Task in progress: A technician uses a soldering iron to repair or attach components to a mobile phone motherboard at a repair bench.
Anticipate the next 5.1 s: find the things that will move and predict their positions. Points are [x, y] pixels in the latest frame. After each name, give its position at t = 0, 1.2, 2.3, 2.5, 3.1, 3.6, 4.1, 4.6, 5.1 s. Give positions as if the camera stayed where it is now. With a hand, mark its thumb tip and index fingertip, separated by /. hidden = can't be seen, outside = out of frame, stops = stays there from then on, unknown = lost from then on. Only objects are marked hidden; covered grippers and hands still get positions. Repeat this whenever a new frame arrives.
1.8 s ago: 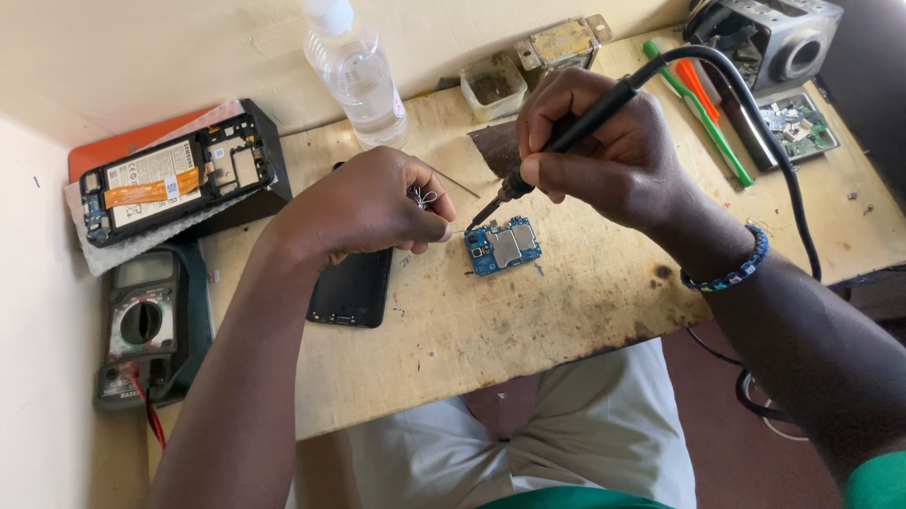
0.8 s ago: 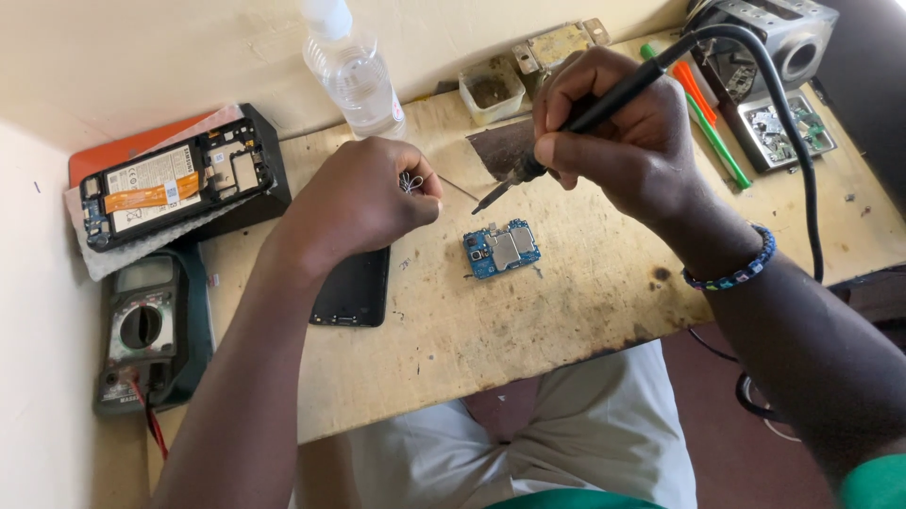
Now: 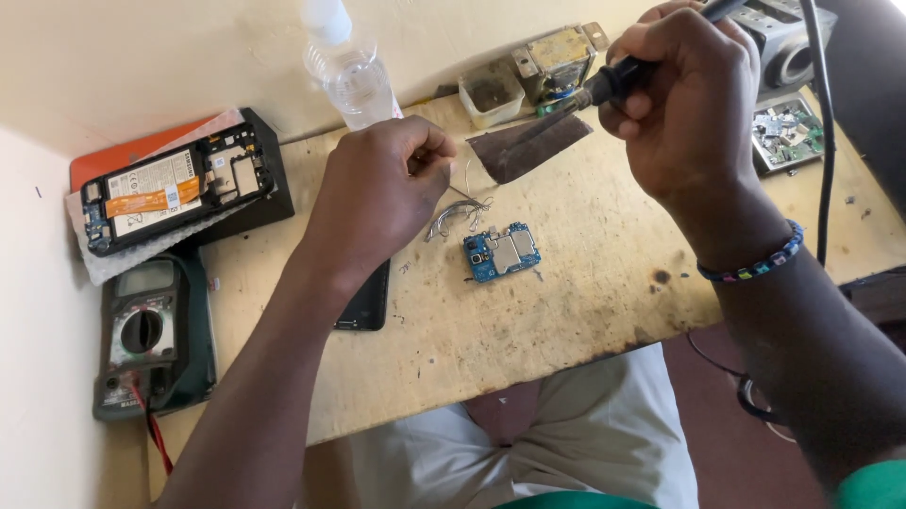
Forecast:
black soldering iron: [623, 76] [627, 76] outside outside [636, 15] [632, 47] [615, 59] stops
blue phone motherboard: [501, 252] [507, 254] [483, 184] [481, 178] [472, 156] [475, 165] stops
left hand: [446, 163]/[457, 163] [499, 275]/[435, 265] [491, 167]/[493, 160] [488, 171]/[492, 155] [487, 151]/[481, 126] [490, 157]/[488, 146] [489, 158]/[490, 139] stops
right hand: [635, 47]/[649, 69] [638, 46]/[650, 55] outside outside outside [645, 29]/outside [628, 46]/[658, 7] [625, 53]/[659, 8] [623, 54]/[658, 13]

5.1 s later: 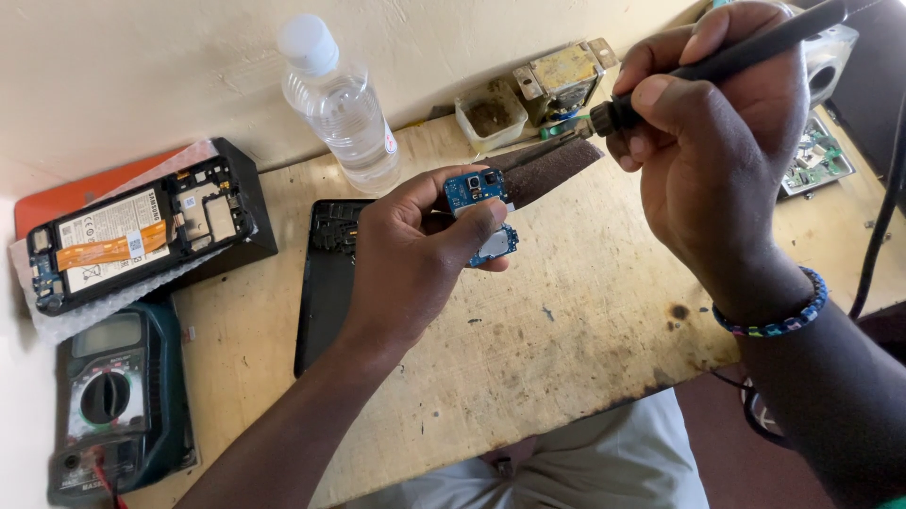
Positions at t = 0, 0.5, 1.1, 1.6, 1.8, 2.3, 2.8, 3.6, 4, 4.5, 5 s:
blue phone motherboard: [481, 216] [481, 216] [480, 215] [481, 215] [480, 215] [480, 215] [480, 214] [477, 200] stops
left hand: [499, 207]/[493, 180] [500, 208]/[495, 177] [498, 207]/[497, 183] [499, 208]/[495, 179] [498, 207]/[495, 182] [499, 208]/[495, 180] [497, 207]/[496, 182] [489, 202]/[483, 167] [489, 203]/[480, 162] stops
right hand: [654, 97]/[698, 54] [651, 97]/[695, 53] [650, 101]/[692, 54] [653, 97]/[698, 54] [657, 98]/[703, 54] [650, 104]/[697, 57] [651, 107]/[702, 56] [674, 108]/[728, 56] [670, 113]/[722, 57] [660, 118]/[710, 63] [660, 114]/[710, 59]

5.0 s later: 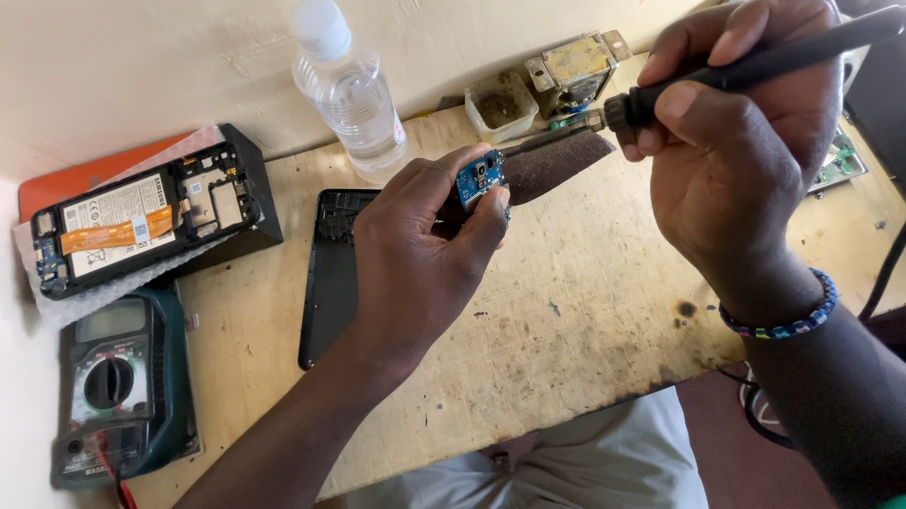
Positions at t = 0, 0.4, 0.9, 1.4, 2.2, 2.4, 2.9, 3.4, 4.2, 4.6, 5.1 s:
black soldering iron: [655, 102] [653, 102] [655, 103] [665, 100] [649, 105] [646, 105] [657, 101] [704, 60] [692, 66] [691, 65] [685, 83]
blue phone motherboard: [483, 188] [484, 189] [483, 188] [483, 188] [480, 198] [480, 198] [480, 200] [489, 210] [486, 227] [486, 227] [482, 214]
left hand: [498, 193]/[489, 152] [496, 192]/[489, 151] [496, 192]/[489, 151] [498, 193]/[490, 149] [494, 188]/[489, 151] [496, 191]/[490, 154] [497, 189]/[491, 159] [498, 191]/[506, 153] [480, 163]/[501, 178] [482, 170]/[500, 180] [455, 152]/[489, 169]
right hand: [676, 106]/[731, 49] [673, 103]/[729, 50] [674, 103]/[729, 51] [686, 104]/[743, 47] [666, 104]/[721, 53] [664, 108]/[717, 57] [681, 106]/[736, 50] [728, 52]/[776, 23] [716, 55]/[763, 26] [715, 53]/[762, 27] [710, 76]/[757, 39]

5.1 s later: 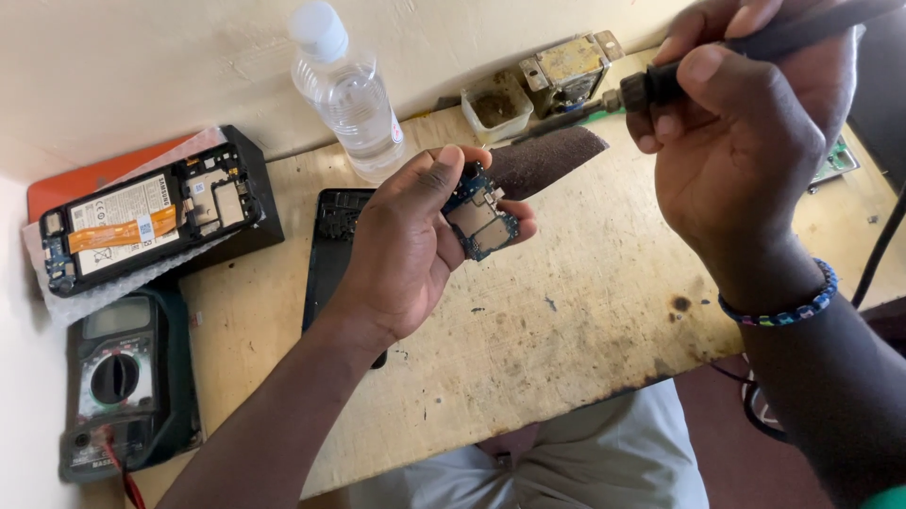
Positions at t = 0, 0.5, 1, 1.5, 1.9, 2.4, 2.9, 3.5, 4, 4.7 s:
black soldering iron: [672, 81] [641, 122] [668, 97] [645, 112] [640, 114] [641, 115] [643, 116] [653, 108] [638, 127] [635, 127]
blue phone motherboard: [477, 211] [460, 198] [464, 198] [464, 202] [465, 206] [467, 210] [467, 212] stops
left hand: [450, 150]/[484, 167] [469, 186]/[449, 163] [489, 186]/[469, 169] [480, 190]/[463, 167] [475, 199]/[470, 174] [473, 202]/[475, 174] [474, 202]/[477, 175] [477, 204]/[478, 176] stops
right hand: [696, 73]/[740, 37] [656, 115]/[708, 64] [682, 92]/[743, 47] [658, 97]/[720, 59] [650, 92]/[707, 64] [655, 89]/[707, 63] [658, 92]/[710, 59] [672, 86]/[713, 56] [649, 106]/[691, 70] [647, 114]/[689, 73]

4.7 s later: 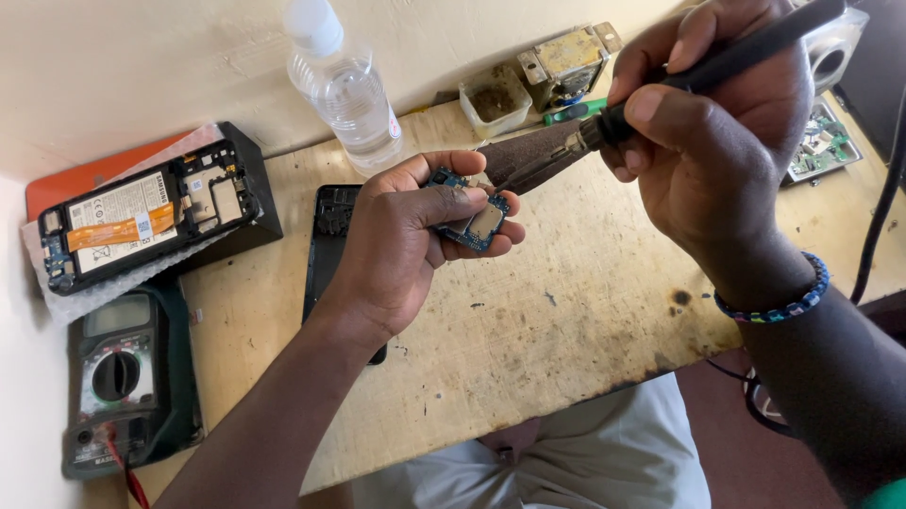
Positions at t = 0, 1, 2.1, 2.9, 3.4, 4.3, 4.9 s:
right hand: [642, 102]/[684, 60] [645, 99]/[690, 58] [659, 103]/[696, 55] [659, 113]/[697, 61] stops

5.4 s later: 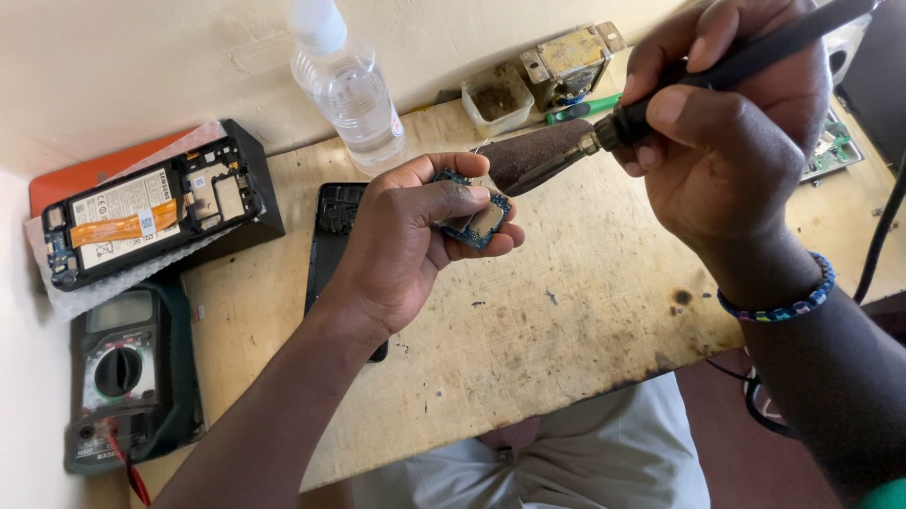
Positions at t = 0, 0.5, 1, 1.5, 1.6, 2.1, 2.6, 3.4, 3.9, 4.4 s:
black soldering iron: [644, 116] [637, 119] [642, 116] [640, 117] [641, 117] [646, 113] [661, 84] outside [725, 58] outside
blue phone motherboard: [470, 209] [470, 209] [470, 209] [471, 210] [471, 210] [471, 208] [483, 220] [505, 249] [496, 258] [496, 258]
left hand: [480, 195]/[482, 176] [480, 198]/[483, 175] [479, 197]/[483, 175] [481, 197]/[485, 174] [481, 196]/[485, 174] [481, 195]/[485, 173] [505, 214]/[506, 188] [510, 211]/[510, 208] [456, 148]/[455, 145] [474, 159]/[472, 159]
right hand: [667, 107]/[703, 57] [659, 113]/[698, 60] [665, 107]/[701, 58] [662, 109]/[701, 58] [663, 108]/[699, 58] [670, 106]/[707, 54] [687, 75]/[727, 31] outside [723, 68]/[751, 23] outside

